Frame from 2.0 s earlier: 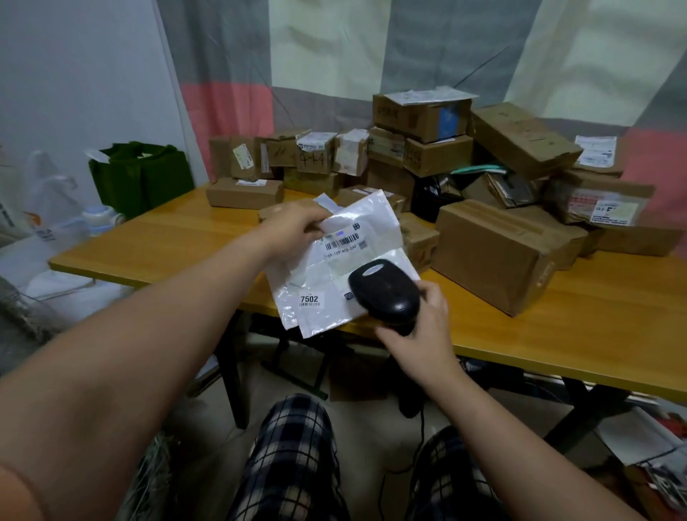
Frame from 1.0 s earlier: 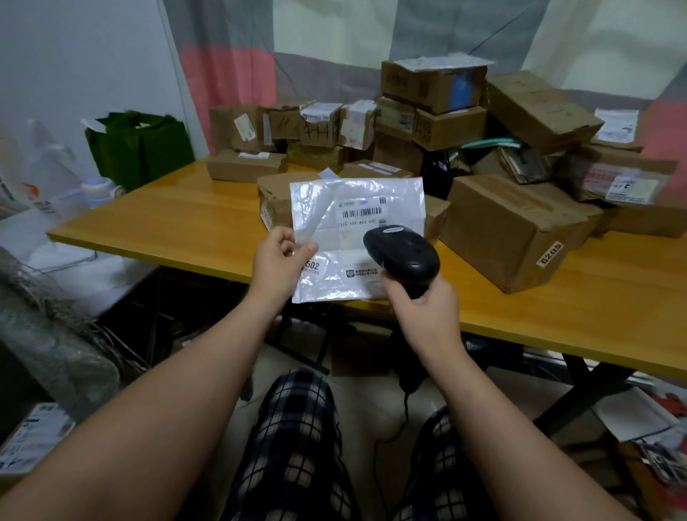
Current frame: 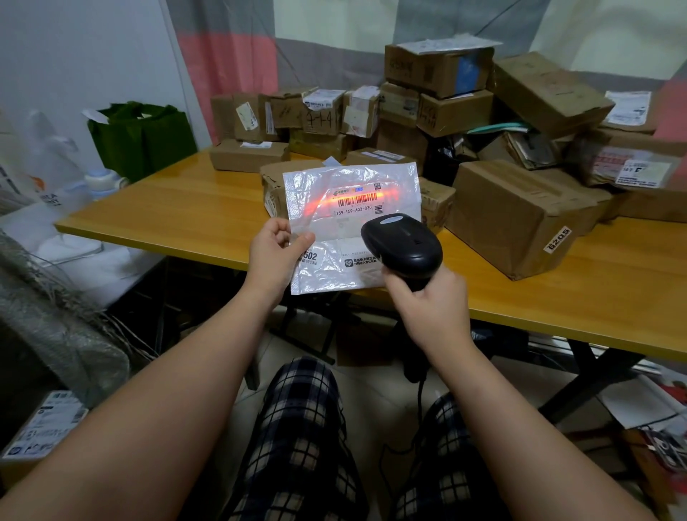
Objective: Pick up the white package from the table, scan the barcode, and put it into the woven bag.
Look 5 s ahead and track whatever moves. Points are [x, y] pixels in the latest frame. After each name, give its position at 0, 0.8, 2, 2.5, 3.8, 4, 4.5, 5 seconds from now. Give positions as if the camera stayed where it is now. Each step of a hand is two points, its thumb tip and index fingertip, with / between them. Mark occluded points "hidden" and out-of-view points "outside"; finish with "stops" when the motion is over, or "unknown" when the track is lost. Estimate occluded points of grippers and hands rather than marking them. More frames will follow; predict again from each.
black barcode scanner: [405, 250] [215, 269] [141, 329] [384, 245] [432, 217] [440, 151] [461, 167] [426, 201]
white plastic mailer marked 7502: [351, 228] [147, 230] [11, 449] stops
white padded mailer: hidden [330, 244] [330, 244] [330, 244] [350, 218] [349, 215] [365, 202] [337, 194]
left hand: [311, 235]/[293, 236] [89, 270]/[63, 273] [74, 374]/[54, 352] [305, 296]/[298, 244] [323, 191]/[312, 166] [351, 135]/[338, 142] [339, 162]/[289, 127] [298, 192]/[298, 201]
right hand: [384, 269]/[394, 275] [196, 298]/[212, 290] [127, 353]/[139, 347] [363, 263]/[374, 264] [403, 241]/[430, 214] [417, 197]/[433, 134] [417, 201]/[436, 176] [393, 222]/[405, 215]

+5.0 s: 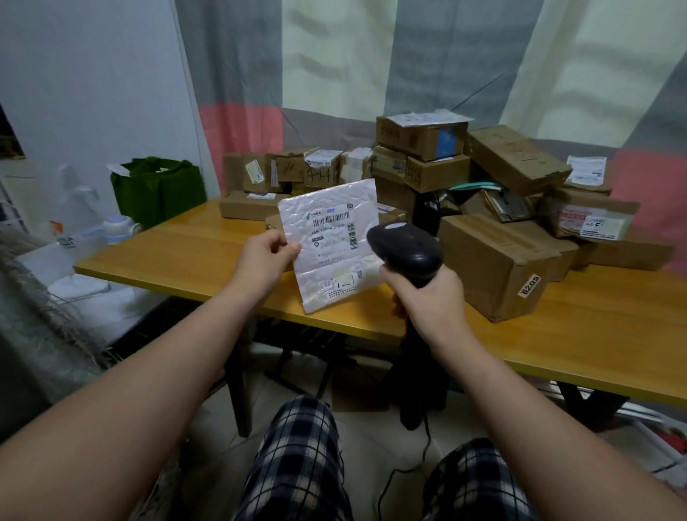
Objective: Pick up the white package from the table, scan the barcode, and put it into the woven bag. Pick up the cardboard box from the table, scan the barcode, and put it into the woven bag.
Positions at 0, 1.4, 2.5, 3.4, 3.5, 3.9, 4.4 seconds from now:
black barcode scanner: [408, 252] [340, 272] [7, 479] [344, 264] [360, 263] [375, 267] [372, 269]
white padded mailer: [333, 243] [290, 242] hidden outside hidden hidden hidden
small ribbed cardboard box: [274, 223] [274, 223] [274, 223] [274, 223] [274, 223] [313, 241] [321, 276]
left hand: [298, 242]/[298, 250] [253, 254]/[253, 261] outside [270, 284]/[263, 267] [292, 265]/[280, 242] [314, 259]/[305, 231] [289, 254]/[292, 253]
right hand: [380, 270]/[391, 264] [317, 291]/[332, 307] outside/[27, 502] [326, 278]/[330, 290] [341, 273]/[342, 276] [355, 273]/[352, 277] [353, 278]/[360, 267]

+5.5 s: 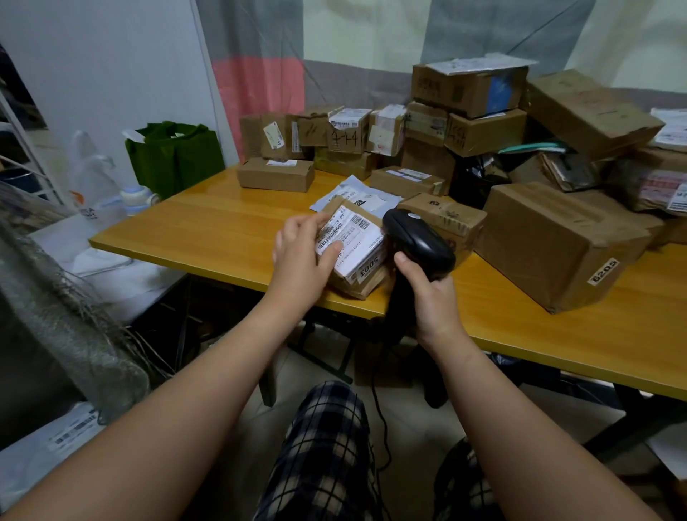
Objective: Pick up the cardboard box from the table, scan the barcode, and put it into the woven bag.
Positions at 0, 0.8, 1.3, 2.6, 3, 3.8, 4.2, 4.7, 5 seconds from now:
black barcode scanner: [419, 249] [424, 248] [397, 247] [79, 371] [41, 427] [159, 338] [349, 266] [517, 256] [511, 234]
small ribbed cardboard box: [352, 247] [344, 224] [328, 229] outside outside outside outside hidden hidden
left hand: [339, 239]/[323, 208] [335, 237]/[297, 207] [326, 253]/[297, 215] outside outside [65, 375]/[41, 352] [284, 281]/[271, 252] [442, 210]/[438, 193] [422, 209]/[414, 221]
right hand: [393, 256]/[403, 237] [394, 256]/[400, 235] [371, 261]/[379, 275] [54, 410]/[81, 413] [25, 458]/[52, 450] [133, 366]/[158, 365] [325, 283]/[335, 291] [483, 260]/[484, 268] [484, 227]/[484, 231]

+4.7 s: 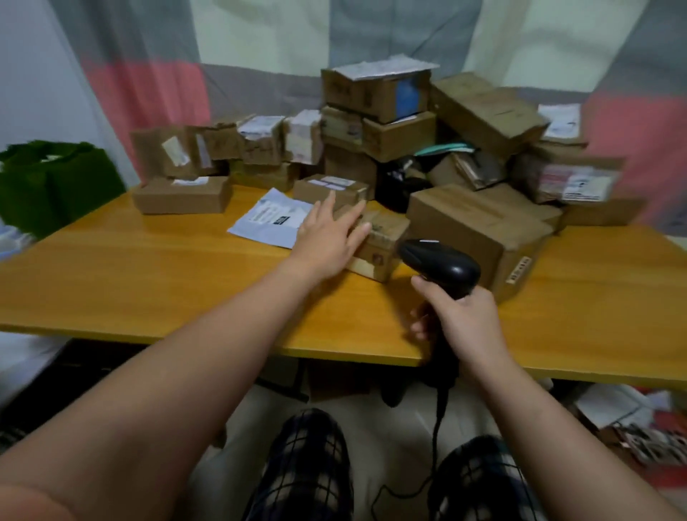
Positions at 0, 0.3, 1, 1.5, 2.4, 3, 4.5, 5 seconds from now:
black barcode scanner: [442, 271] [434, 248] [423, 289] [385, 302] [377, 321] [384, 326] outside outside
small taped cardboard box with printing: [372, 241] [363, 243] [333, 294] [310, 279] [297, 284] [293, 280] outside outside
left hand: [366, 225]/[361, 205] [345, 227]/[339, 239] [288, 275]/[281, 250] [318, 268]/[274, 225] [296, 313]/[252, 252] [291, 307]/[254, 243] outside outside
right hand: [410, 279]/[413, 286] [406, 245]/[408, 247] [393, 290]/[383, 293] [357, 316]/[350, 306] [353, 350]/[361, 354] [362, 352]/[367, 363] outside outside

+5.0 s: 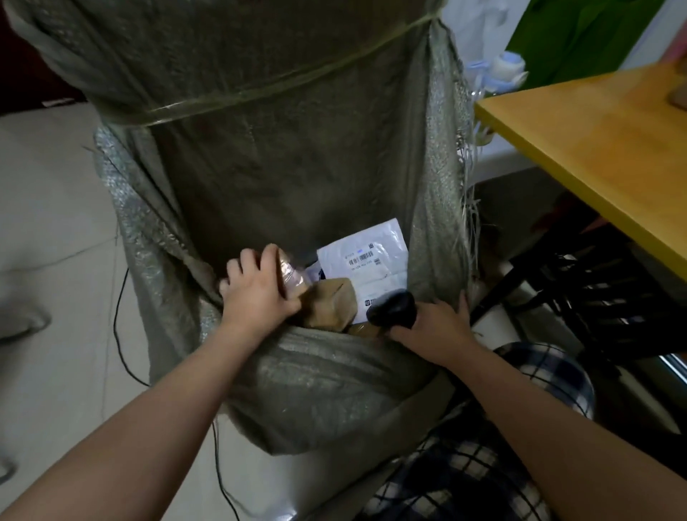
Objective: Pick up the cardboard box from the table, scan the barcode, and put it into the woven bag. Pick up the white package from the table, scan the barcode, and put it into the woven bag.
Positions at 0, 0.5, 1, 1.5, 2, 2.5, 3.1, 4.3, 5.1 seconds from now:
black barcode scanner: [392, 309] [416, 291] [621, 266] outside outside outside hidden outside [460, 250]
small ribbed cardboard box: [328, 304] [325, 273] hidden hidden hidden hidden hidden hidden hidden
small taped cardboard box with printing: [288, 275] [280, 276] [273, 278] stops
bluish-white mailer marked 060: outside outside outside outside outside outside outside outside [335, 221]
left hand: [302, 295]/[267, 243] [331, 285]/[291, 239] [509, 246]/[498, 197] outside outside outside outside outside [299, 206]/[302, 206]
right hand: [381, 321]/[397, 320] [408, 306]/[423, 316] [576, 276]/[586, 289] outside outside outside unknown

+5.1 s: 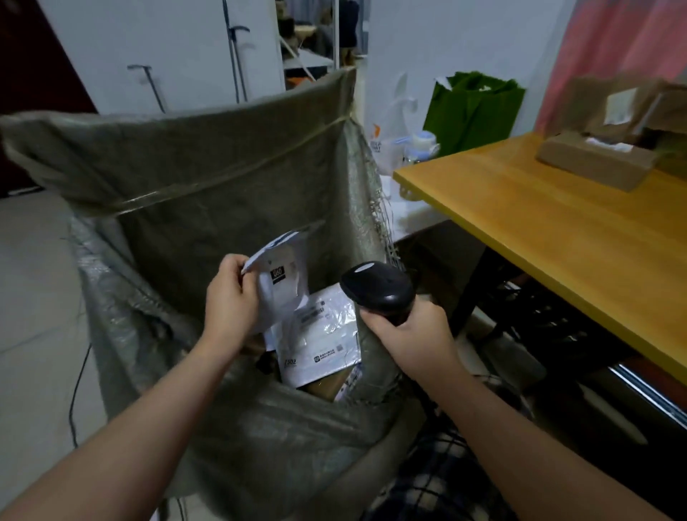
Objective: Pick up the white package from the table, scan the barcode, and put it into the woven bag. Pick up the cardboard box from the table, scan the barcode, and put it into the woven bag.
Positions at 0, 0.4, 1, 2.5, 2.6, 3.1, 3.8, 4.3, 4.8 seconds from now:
black barcode scanner: [380, 290] [380, 284] [582, 285] outside outside outside hidden hidden hidden
bluish-white mailer marked 060: [279, 277] [316, 274] [313, 289] hidden hidden hidden hidden hidden hidden
left hand: [251, 267]/[253, 267] [293, 280]/[290, 275] [475, 264]/[473, 247] outside outside outside outside outside outside
right hand: [362, 310]/[382, 323] [364, 295]/[380, 303] [544, 295]/[560, 311] outside outside outside outside outside outside

